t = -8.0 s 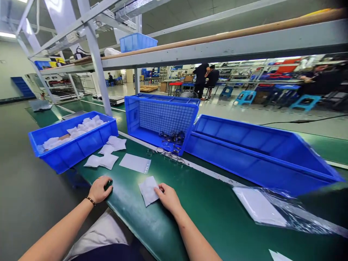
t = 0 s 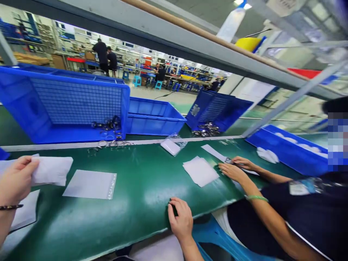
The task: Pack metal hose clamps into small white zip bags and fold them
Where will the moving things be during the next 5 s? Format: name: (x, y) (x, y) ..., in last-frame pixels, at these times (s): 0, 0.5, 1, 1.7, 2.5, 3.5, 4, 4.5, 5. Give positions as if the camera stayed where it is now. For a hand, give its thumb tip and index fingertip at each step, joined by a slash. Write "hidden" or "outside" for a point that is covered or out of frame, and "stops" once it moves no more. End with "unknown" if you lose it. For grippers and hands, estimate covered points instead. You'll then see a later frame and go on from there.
folded white packed bag: (50, 170) (4, 190) stops
bunch of metal hose clamps: hidden hidden hidden (94, 151) (113, 175) (113, 179) (113, 179) (116, 176) (120, 168)
left hand: (41, 158)/(42, 164) (74, 176)/(74, 166) (123, 224)/(123, 226) (122, 222)/(124, 222) (110, 176)/(113, 170) (117, 185)/(114, 170) (117, 185)/(114, 169) (116, 183)/(111, 167) (110, 177)/(111, 171)
right hand: (171, 206)/(170, 204) (168, 206)/(169, 203) (135, 177)/(132, 178) (94, 155)/(96, 156) (114, 179)/(115, 182) (117, 184)/(114, 188) (117, 183)/(116, 188) (117, 179)/(117, 183) (120, 172)/(120, 175)

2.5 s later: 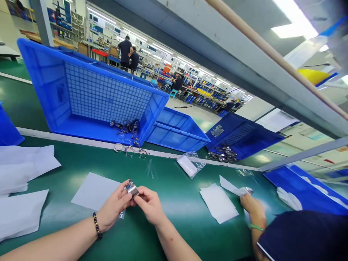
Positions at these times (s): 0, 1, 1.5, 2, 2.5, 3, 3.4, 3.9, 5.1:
white zip bag: (98, 194) (98, 194) (98, 194) (98, 194) (98, 194) (101, 191) (96, 189) (100, 190) (95, 216)
bunch of metal hose clamps: (132, 190) (132, 194) (132, 194) (135, 191) (139, 181) (140, 180) (136, 188) (132, 198) (122, 201)
left hand: (130, 191)/(131, 181) (136, 204)/(132, 182) (136, 203)/(131, 180) (134, 200)/(129, 178) (130, 192)/(129, 183) (129, 187)/(128, 192) (120, 197)/(119, 202) (120, 196)/(119, 201) (122, 193)/(123, 195)
right hand: (135, 196)/(134, 199) (136, 202)/(133, 207) (137, 202)/(135, 208) (138, 197)/(136, 200) (140, 187)/(138, 189) (141, 188)/(138, 189) (139, 198)/(136, 201) (137, 208)/(137, 210) (131, 214)/(126, 214)

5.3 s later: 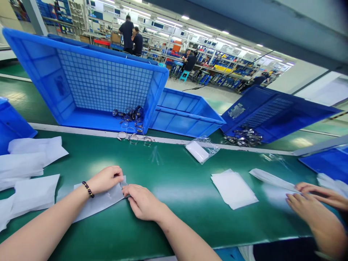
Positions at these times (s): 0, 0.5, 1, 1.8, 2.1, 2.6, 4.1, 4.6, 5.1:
white zip bag: (101, 199) (101, 198) (115, 180) (117, 192) (120, 188) (128, 180) (127, 184) (126, 189) (126, 189)
left hand: (123, 177)/(119, 183) (122, 174)/(116, 179) (116, 170)/(112, 176) (119, 161)/(117, 169) (122, 168)/(122, 168) (125, 172)/(122, 176) (128, 176)/(131, 171) (127, 173)/(127, 173) (126, 170)/(125, 170)
right hand: (132, 199)/(125, 198) (131, 196)/(126, 183) (122, 203)/(128, 176) (126, 192)/(125, 186) (127, 187)/(126, 183) (132, 185)/(128, 181) (136, 177)/(136, 174) (136, 178)/(135, 170) (139, 176)/(140, 168)

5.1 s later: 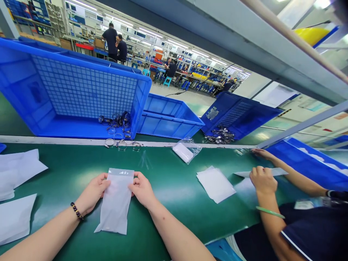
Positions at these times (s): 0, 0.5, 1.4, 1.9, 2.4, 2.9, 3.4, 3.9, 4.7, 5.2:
white zip bag: (116, 201) (114, 201) (114, 201) (115, 199) (115, 199) (116, 199) (115, 199) (115, 198) (113, 209) (116, 211)
left hand: (115, 181)/(114, 180) (113, 179)/(114, 176) (113, 181)/(117, 177) (110, 182)/(113, 175) (110, 183)/(114, 175) (110, 183)/(114, 175) (111, 182)/(114, 179) (110, 178)/(106, 181) (104, 200)/(103, 204) (97, 210)/(100, 218)
right hand: (129, 185)/(130, 176) (117, 177)/(113, 176) (128, 163)/(126, 166) (147, 156)/(145, 160) (149, 153)/(147, 156) (150, 152)/(150, 151) (153, 154)/(152, 153) (125, 182)/(128, 183) (129, 197)/(129, 194) (136, 210)/(130, 214)

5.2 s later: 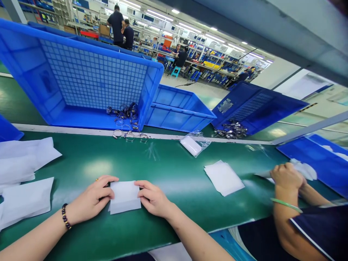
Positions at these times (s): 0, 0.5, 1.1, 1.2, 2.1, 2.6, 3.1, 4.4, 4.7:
left hand: (108, 195)/(111, 202) (107, 192)/(112, 200) (108, 193)/(113, 200) (108, 193)/(113, 200) (108, 198)/(110, 200) (114, 203)/(111, 197) (112, 203)/(111, 195) (122, 203)/(119, 176) (118, 200)/(120, 177)
right hand: (144, 197)/(138, 199) (141, 195)/(137, 197) (141, 196)/(136, 197) (142, 196)/(136, 197) (140, 198)/(139, 198) (135, 199)/(138, 196) (129, 203)/(132, 186) (128, 203)/(131, 176) (134, 199)/(130, 177)

